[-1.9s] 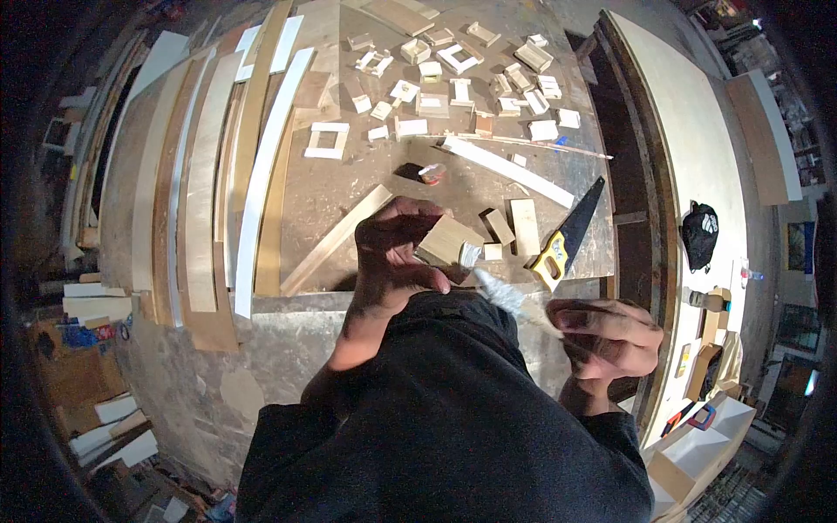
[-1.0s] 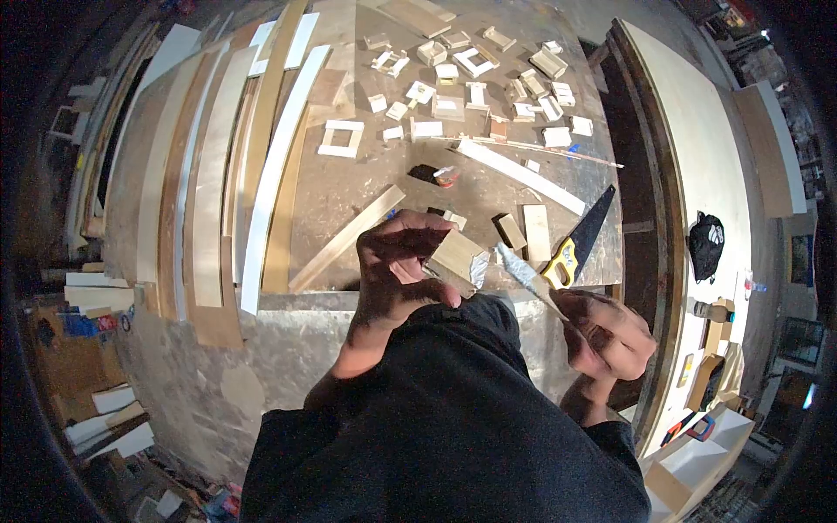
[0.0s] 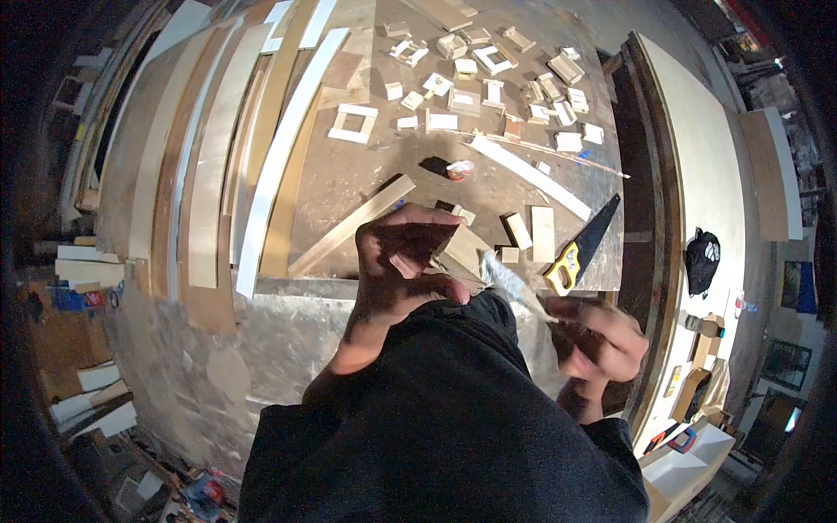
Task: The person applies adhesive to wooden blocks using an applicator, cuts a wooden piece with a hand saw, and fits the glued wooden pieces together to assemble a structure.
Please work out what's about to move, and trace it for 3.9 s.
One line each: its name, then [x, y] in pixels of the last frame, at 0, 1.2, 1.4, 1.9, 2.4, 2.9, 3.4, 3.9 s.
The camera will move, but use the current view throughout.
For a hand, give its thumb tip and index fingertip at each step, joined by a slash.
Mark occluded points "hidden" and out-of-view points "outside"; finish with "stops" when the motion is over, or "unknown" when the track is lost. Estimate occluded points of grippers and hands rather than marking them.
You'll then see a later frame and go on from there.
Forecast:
small glued wooden block: [464, 255] [474, 246] [482, 242] [479, 237] [470, 235] [477, 241] [487, 240] [506, 245]
glue applicator stick: [515, 286] [528, 272] [554, 290] [569, 258] [534, 248] [581, 264] [596, 288] [621, 270]
left hand: [464, 312]/[452, 222] [477, 291]/[462, 209] [481, 288]/[465, 206] [478, 286]/[461, 201] [470, 278]/[454, 199] [475, 291]/[459, 203] [489, 283]/[474, 205] [506, 293]/[494, 209]
right hand: [556, 328]/[588, 346] [582, 320]/[599, 336] [589, 346]/[602, 342] [582, 290]/[593, 306] [568, 288]/[581, 302] [580, 290]/[595, 294] [574, 306]/[587, 305] [600, 294]/[611, 298]

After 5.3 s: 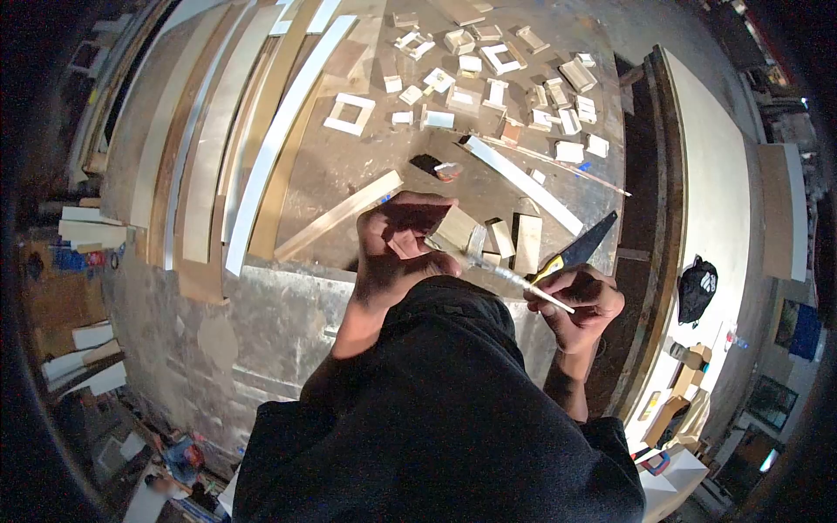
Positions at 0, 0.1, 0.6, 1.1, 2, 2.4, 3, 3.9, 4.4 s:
small glued wooden block: [458, 233] [451, 229] [350, 216] [330, 207] [351, 199] [344, 197] [342, 210] [425, 199] [469, 190]
glue applicator stick: [521, 282] [517, 283] [466, 172] [457, 168] [450, 168] stops
L-shaped wooden block assembly: hidden hidden [428, 206] [428, 206] [441, 212] [443, 213] [436, 209] [479, 183] [533, 187]
left hand: [458, 274]/[439, 198] [449, 269]/[434, 195] [356, 240]/[335, 198] [333, 235]/[312, 193] [348, 226]/[341, 177] [343, 221]/[334, 176] [343, 230]/[334, 189] [421, 223]/[424, 172] [465, 214]/[468, 161]
right hand: [536, 302]/[549, 302] [531, 296]/[547, 297] [478, 179]/[485, 182] [457, 163]/[464, 163] [442, 226]/[454, 211] [447, 235]/[455, 212] [443, 228]/[432, 199] [466, 224]/[487, 171] [538, 214]/[536, 173]

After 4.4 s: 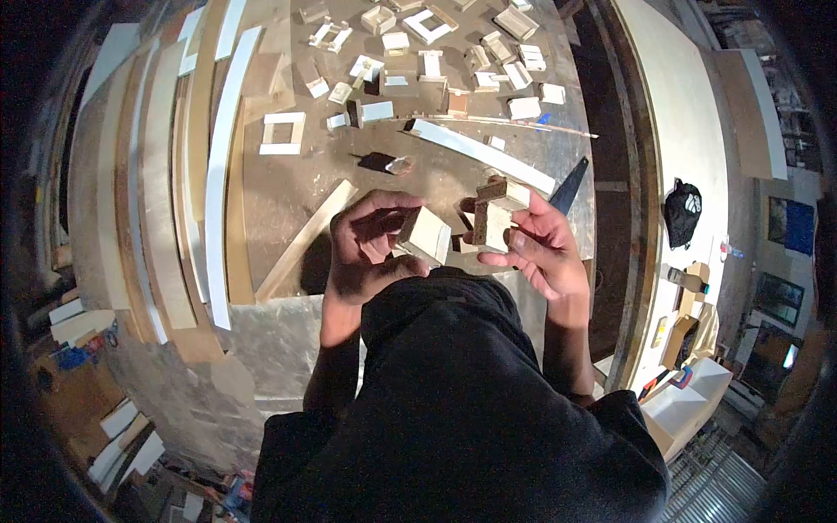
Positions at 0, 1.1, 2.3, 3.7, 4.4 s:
small glued wooden block: [424, 235] [508, 251] [542, 240] [566, 247] [567, 246]
L-shaped wooden block assembly: [497, 213] [571, 237] [584, 243] [605, 266] [609, 273]
left hand: [427, 270]/[415, 196] [510, 291]/[501, 218] [552, 275]/[538, 201] [568, 284]/[555, 208] [559, 282]/[560, 219]
right hand: [509, 238]/[497, 182] [551, 270]/[560, 203] [562, 268]/[574, 225] [572, 285]/[579, 241] [573, 287]/[583, 246]

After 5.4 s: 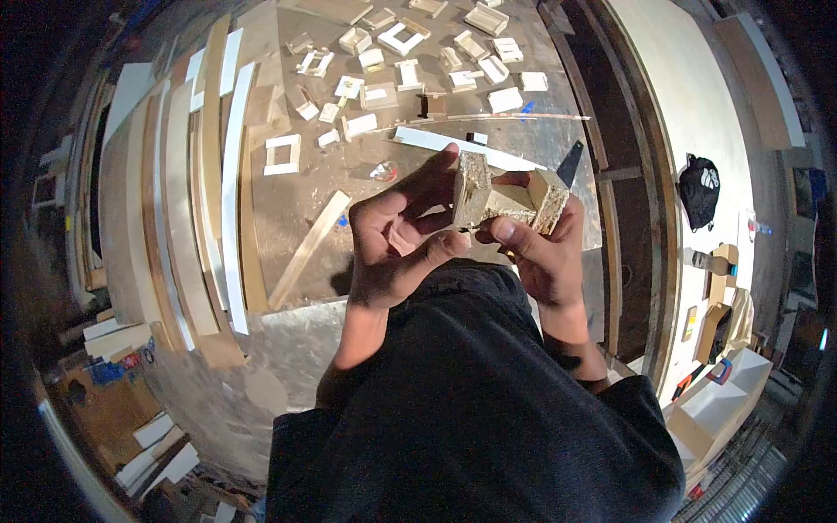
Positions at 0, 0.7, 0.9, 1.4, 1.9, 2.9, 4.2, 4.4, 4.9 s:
small glued wooden block: [471, 190] [459, 195] [458, 194] [460, 194] [458, 193] [455, 202] [455, 180] [450, 174] [431, 155]
L-shaped wooden block assembly: [528, 207] [517, 211] [517, 213] [519, 214] [520, 218] [522, 222] [513, 206] [509, 200] [480, 186]
left hand: [466, 235]/[453, 157] [455, 233]/[445, 180] [451, 231]/[441, 177] [451, 230]/[441, 174] [452, 235]/[438, 173] [446, 247]/[429, 183] [452, 215]/[452, 217] [453, 209]/[446, 171] [422, 185]/[429, 160]
right hand: [488, 224]/[494, 182] [477, 233]/[484, 193] [475, 237]/[482, 194] [474, 238]/[484, 193] [475, 248]/[487, 196] [479, 249]/[493, 199] [467, 231]/[488, 178] [463, 223]/[482, 174] [471, 214]/[471, 167]

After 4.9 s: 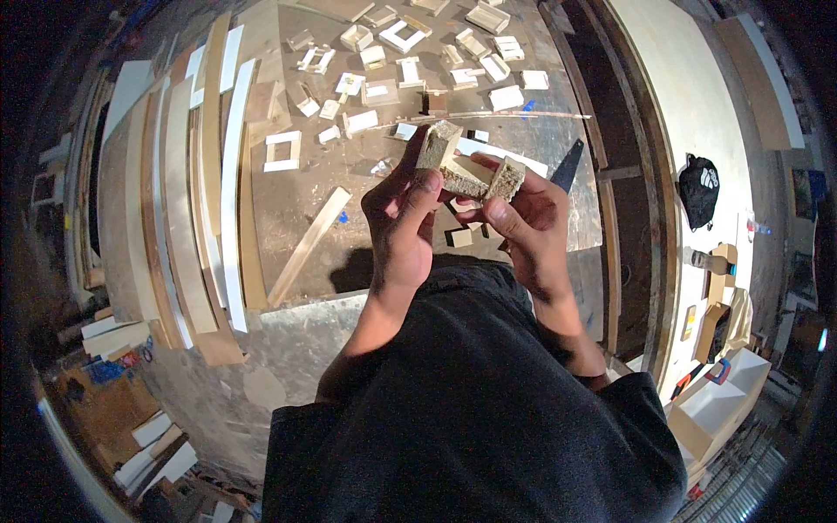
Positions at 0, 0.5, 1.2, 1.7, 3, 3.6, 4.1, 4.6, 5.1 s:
small glued wooden block: [437, 148] [434, 154] [433, 153] hidden [488, 193] [485, 171] [436, 162] [400, 198] [380, 212]
L-shaped wooden block assembly: [485, 179] [483, 184] [475, 187] [466, 245] [489, 236] [483, 214] [480, 186] [439, 202] [416, 215]
left hand: [427, 178]/[434, 154] [454, 192]/[429, 140] [445, 181]/[415, 124] [467, 233]/[442, 128] [490, 233]/[439, 130] [476, 216]/[463, 141] [461, 203]/[442, 148] [418, 222]/[408, 189] [392, 237]/[387, 208]
right hand: [477, 206]/[476, 160] [471, 209]/[476, 171] [480, 210]/[472, 174] [488, 213]/[479, 171] [497, 237]/[475, 181] [540, 200]/[502, 165] [474, 221]/[484, 166] [439, 225]/[450, 201] [414, 236]/[420, 209]

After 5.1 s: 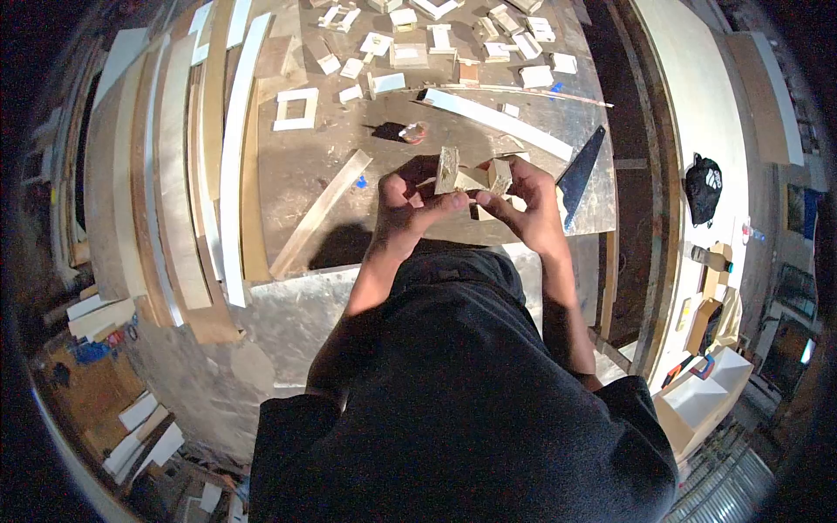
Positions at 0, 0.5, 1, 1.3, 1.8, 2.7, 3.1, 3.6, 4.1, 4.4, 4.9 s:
small glued wooden block: [447, 170] [438, 184] [441, 186] [447, 173] [438, 183] [439, 184] [439, 184] hidden hidden hidden hidden
L-shaped wooden block assembly: [485, 178] [469, 200] [461, 203] [459, 183] [451, 187] [455, 189] [455, 189] hidden hidden hidden hidden
long rectangular wooden block: hidden hidden hidden [403, 214] [403, 214] [408, 219] [411, 218] [459, 196] [458, 190] [452, 187] [450, 187]
left hand: [464, 198]/[454, 167] [442, 211]/[441, 168] [441, 220]/[424, 162] [411, 228]/[389, 188] [383, 246]/[370, 224] [399, 222]/[406, 192] [407, 226]/[407, 202] [444, 203]/[451, 178] [426, 198]/[426, 173] [434, 198]/[429, 175] [437, 195]/[433, 178]
right hand: [478, 200]/[484, 172] [461, 216]/[464, 186] [455, 212]/[460, 195] [451, 191]/[461, 176] [450, 196]/[453, 174] [480, 227]/[489, 206] [480, 223]/[495, 206] [471, 207]/[480, 189] [467, 203]/[474, 180] stops

